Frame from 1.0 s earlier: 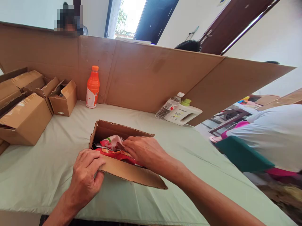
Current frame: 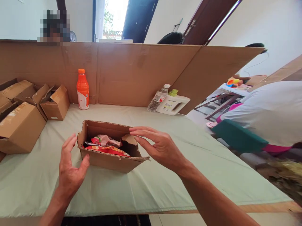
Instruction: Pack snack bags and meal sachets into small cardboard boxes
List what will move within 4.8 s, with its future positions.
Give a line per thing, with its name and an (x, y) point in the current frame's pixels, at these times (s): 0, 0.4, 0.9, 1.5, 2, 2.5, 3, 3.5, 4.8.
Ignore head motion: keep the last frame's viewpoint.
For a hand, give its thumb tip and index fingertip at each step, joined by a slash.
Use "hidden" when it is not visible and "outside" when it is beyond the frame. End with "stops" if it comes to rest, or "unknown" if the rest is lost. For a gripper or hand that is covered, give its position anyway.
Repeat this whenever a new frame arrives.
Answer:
taped cardboard box: (111, 148) (113, 148) (112, 147) (110, 150) (102, 151) (58, 153) (43, 142) (41, 134) (40, 130)
left hand: (86, 153)/(79, 138) (90, 148)/(87, 135) (90, 143)/(95, 135) (89, 155)/(87, 140) (82, 161)/(77, 146) (45, 170)/(35, 161) (41, 164)/(30, 152) (48, 156)/(37, 145) (42, 155)/(45, 148)
right hand: (135, 137)/(127, 136) (131, 136)/(126, 124) (134, 150)/(124, 142) (126, 162)/(125, 143) (122, 159)/(119, 140) (86, 150)/(77, 135) (64, 133)/(66, 122) (60, 139)/(58, 130) (60, 144)/(56, 138)

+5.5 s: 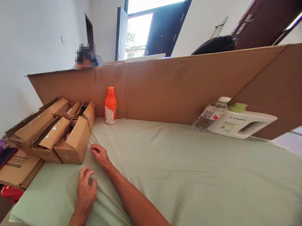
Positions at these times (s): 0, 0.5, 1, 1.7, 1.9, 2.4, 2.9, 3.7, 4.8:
left hand: (92, 178)/(95, 173) (95, 180)/(98, 176) (107, 173)/(110, 169) (118, 179)/(122, 173) (119, 180)/(123, 172) (120, 181)/(124, 177) (120, 181)/(124, 175) (120, 183)/(124, 181) (124, 185)/(125, 181)
right hand: (93, 150)/(89, 148) (105, 168)/(100, 168) (130, 205)/(125, 206) (129, 186)/(126, 189) (121, 164)/(119, 166) (117, 153)/(116, 154) (119, 149)/(117, 151) (120, 113)/(119, 108) (103, 117)/(100, 110)

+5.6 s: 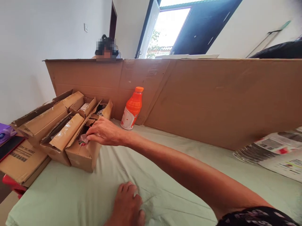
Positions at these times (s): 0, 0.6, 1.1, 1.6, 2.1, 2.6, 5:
pink snack packet: (84, 139) (86, 138) (93, 127) (171, 168) stops
red snack bag: hidden hidden hidden (98, 134) (92, 138) (166, 140) (147, 154)
white meal sachet: hidden hidden hidden hidden hidden (147, 131) (139, 136)
left hand: (141, 214)/(142, 203) (112, 170)/(111, 160) (109, 168)/(107, 155) (109, 168)/(105, 152) (109, 167)/(106, 156) (109, 168)/(105, 154) (113, 173)/(115, 163)
right hand: (87, 138)/(88, 141) (91, 136)/(91, 138) (106, 115)/(104, 117) (144, 120)/(136, 123) (91, 133)/(91, 135) (164, 100)/(157, 105) (109, 114)/(102, 114)

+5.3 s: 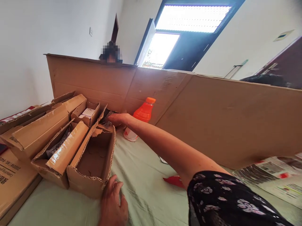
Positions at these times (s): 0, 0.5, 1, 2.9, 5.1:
bunch of printed sachets: (106, 119) (105, 118) (112, 105) hidden (171, 150)
left hand: (121, 199)/(123, 185) (122, 200)/(126, 188) (120, 197)/(125, 186) (122, 206)/(128, 193) (120, 192)/(125, 185)
right hand: (113, 124)/(105, 125) (106, 123)/(106, 122) (126, 96)/(123, 99) (108, 124)/(108, 120) (243, 180)/(238, 182)

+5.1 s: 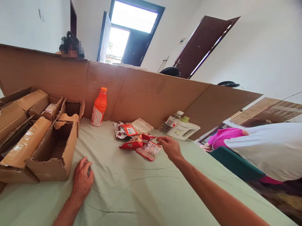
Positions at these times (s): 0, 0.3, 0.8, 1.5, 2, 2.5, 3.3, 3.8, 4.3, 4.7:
red snack bag: (133, 144) (130, 142) (114, 129) (110, 134) (110, 134) (110, 134) (110, 134) (110, 134) (110, 134) hidden
cardboard box with shiny taped flap: (23, 152) (23, 152) (23, 152) (6, 172) (15, 170) (5, 175) stops
red snack bag with food picture: hidden hidden hidden hidden (31, 157) (33, 156) (5, 127) (119, 124) (114, 123) (114, 123)
left hand: (89, 171)/(93, 164) (88, 170)/(92, 164) (89, 171)/(92, 164) (92, 180)/(95, 171) (91, 175)/(92, 167) (93, 175)/(92, 168) (92, 167)/(91, 164) (86, 170)/(90, 164) (88, 174)/(92, 166) (93, 179)/(95, 169)
right hand: (154, 135)/(153, 137) (134, 146)/(135, 136) (112, 139)/(111, 132) (15, 150)/(19, 152) (33, 152)/(26, 155) (29, 150)/(31, 152) (25, 108)/(20, 114) (125, 112)/(123, 114) (108, 111)/(107, 113) (19, 153)/(17, 159)

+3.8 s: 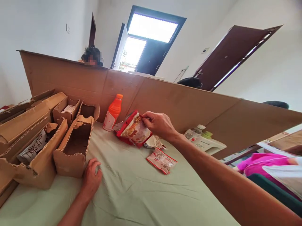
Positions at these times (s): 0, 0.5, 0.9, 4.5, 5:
left hand: (98, 170)/(102, 165) (99, 174)/(104, 168) (103, 180)/(106, 171) (105, 183)/(108, 175) (104, 183)/(108, 176)
right hand: (144, 118)/(141, 119) (126, 115)/(124, 117) (48, 143)/(45, 147) unknown

